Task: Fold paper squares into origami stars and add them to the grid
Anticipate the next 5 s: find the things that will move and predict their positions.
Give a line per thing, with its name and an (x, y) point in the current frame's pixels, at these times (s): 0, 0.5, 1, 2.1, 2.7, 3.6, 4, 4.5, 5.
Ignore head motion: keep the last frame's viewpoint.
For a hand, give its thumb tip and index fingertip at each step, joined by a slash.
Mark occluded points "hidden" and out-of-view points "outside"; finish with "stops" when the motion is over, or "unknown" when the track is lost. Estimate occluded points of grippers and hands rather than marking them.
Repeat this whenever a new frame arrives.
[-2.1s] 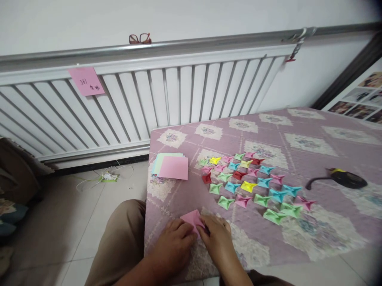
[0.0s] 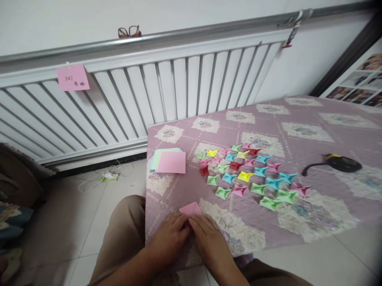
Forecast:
pink folded origami paper: (192, 211) (191, 213) (193, 216) (193, 217) (193, 217) (193, 221) (195, 224) (193, 221) (189, 230)
left hand: (188, 234)/(195, 225) (186, 239)/(194, 225) (182, 237)/(193, 226) (181, 227)/(187, 218) (185, 215)/(186, 207) (185, 215)/(186, 213) (187, 220)/(192, 221) (185, 216)/(185, 219) (183, 228)/(180, 230)
right hand: (200, 229)/(187, 220) (199, 245)/(192, 224) (209, 237)/(205, 225) (200, 218)/(205, 210) (201, 219)/(203, 209) (200, 219)/(200, 218) (200, 223)/(196, 212) (198, 221)/(194, 221) (196, 231)/(190, 234)

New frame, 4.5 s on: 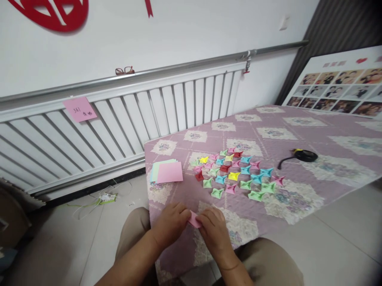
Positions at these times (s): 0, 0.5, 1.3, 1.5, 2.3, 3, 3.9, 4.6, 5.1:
pink folded origami paper: (195, 220) (192, 231) (190, 226) stops
left hand: (187, 217)/(187, 220) (187, 230)/(185, 233) (182, 231)/(181, 234) (182, 228)/(180, 232) (183, 227)/(179, 231) (183, 227)/(179, 232) (187, 232)/(187, 232) stops
right hand: (198, 219)/(195, 220) (199, 231)/(194, 233) (198, 231)/(199, 235) (199, 228)/(200, 235) (197, 225)/(203, 234) stops

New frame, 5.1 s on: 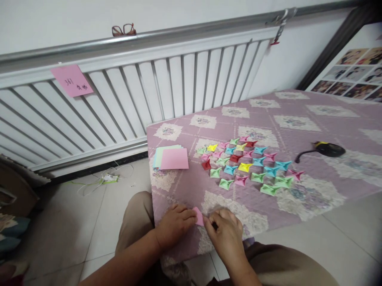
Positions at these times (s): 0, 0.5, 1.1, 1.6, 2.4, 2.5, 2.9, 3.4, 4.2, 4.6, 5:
left hand: (193, 224)/(196, 221) (193, 227)/(198, 222) (194, 228)/(198, 222) (191, 222)/(198, 215) (179, 218)/(185, 205) (183, 224)/(189, 216) (187, 233)/(191, 221) (181, 234)/(186, 220) (192, 241)/(197, 224) stops
right hand: (206, 217)/(211, 226) (208, 219)/(209, 221) (205, 236)/(200, 224) (198, 233)/(193, 223) (194, 232)/(191, 223) (194, 233)/(191, 223) (197, 232)/(192, 224) (198, 232)/(193, 223) (200, 215)/(202, 219) (198, 208)/(202, 210) (202, 207)/(199, 208)

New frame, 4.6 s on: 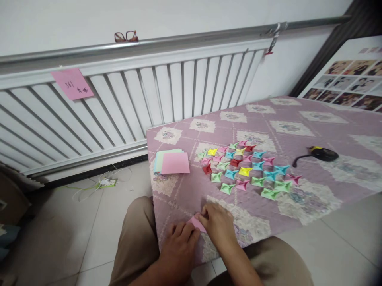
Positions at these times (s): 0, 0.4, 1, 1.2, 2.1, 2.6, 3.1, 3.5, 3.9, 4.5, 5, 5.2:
pink folded origami paper: (197, 222) (198, 223) (197, 223) (196, 222) (197, 221) (195, 220) (193, 218) (190, 219) (187, 222) (192, 232) (190, 240) (189, 243)
left hand: (194, 248)/(200, 230) (194, 247)/(200, 230) (187, 233)/(192, 224) (188, 228)/(192, 223) (188, 224)/(190, 224) (187, 222)/(190, 223) (181, 222)/(187, 214) (184, 237)/(191, 226) (188, 237)/(188, 233) (183, 247)/(184, 245) (179, 246)/(181, 246) (179, 245)/(178, 246)
right hand: (200, 213)/(204, 216) (204, 213)/(201, 214) (200, 229)/(195, 221) (200, 227)/(195, 221) (201, 228)/(195, 222) (199, 224)/(195, 222) (200, 220)/(198, 222) (196, 223)/(195, 229) (192, 229)/(192, 237) (193, 233)/(193, 238) (195, 238)/(192, 242) (195, 241)/(192, 243)

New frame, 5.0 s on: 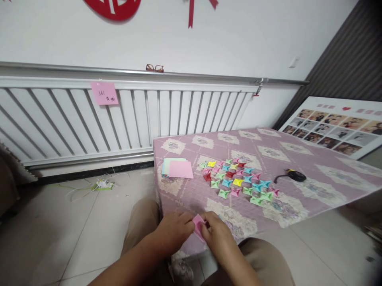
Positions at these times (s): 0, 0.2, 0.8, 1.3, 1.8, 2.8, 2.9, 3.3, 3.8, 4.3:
pink folded origami paper: (199, 225) (199, 226) (199, 227) (200, 225) (201, 218) (202, 225) (202, 226) (204, 230) (206, 229) (200, 230)
left hand: (190, 229)/(190, 230) (189, 228)/(188, 231) (192, 229)/(193, 233) (195, 228)/(196, 230) (196, 225)/(199, 211) (202, 235)/(204, 237) (202, 235)/(203, 238) (201, 238)/(202, 242) (202, 239)/(200, 249) (203, 235)/(203, 236)
right hand: (203, 222)/(201, 226) (204, 224)/(201, 224) (207, 245)/(196, 239) (198, 233)/(190, 227) (200, 223)/(195, 222) (206, 219)/(208, 229) (206, 219)/(208, 229) (207, 218)/(207, 220) (210, 216)/(211, 227) (203, 217)/(205, 227)

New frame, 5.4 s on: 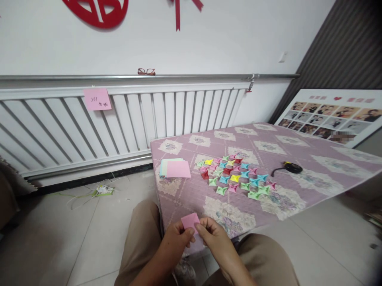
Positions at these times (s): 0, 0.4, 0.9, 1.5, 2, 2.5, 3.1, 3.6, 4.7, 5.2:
pink folded origami paper: (190, 222) (192, 222) (195, 227) (198, 235) (199, 239) (204, 232) (202, 219) stops
left hand: (196, 228)/(196, 232) (196, 230)/(196, 231) (200, 238)/(201, 238) (195, 241)/(198, 244) (194, 241)/(196, 249) (199, 235)/(201, 240) (198, 227)/(199, 227) (192, 214)/(194, 217) (194, 215)/(195, 214) (195, 216)/(196, 217)
right hand: (196, 222)/(202, 233) (195, 225)/(199, 237) (193, 228)/(193, 227) (192, 222)/(195, 228) (195, 224)/(197, 230) (199, 224)/(199, 224) (205, 215)/(205, 219) (204, 214)/(203, 215) (206, 218)/(207, 221) (206, 218)/(206, 221)

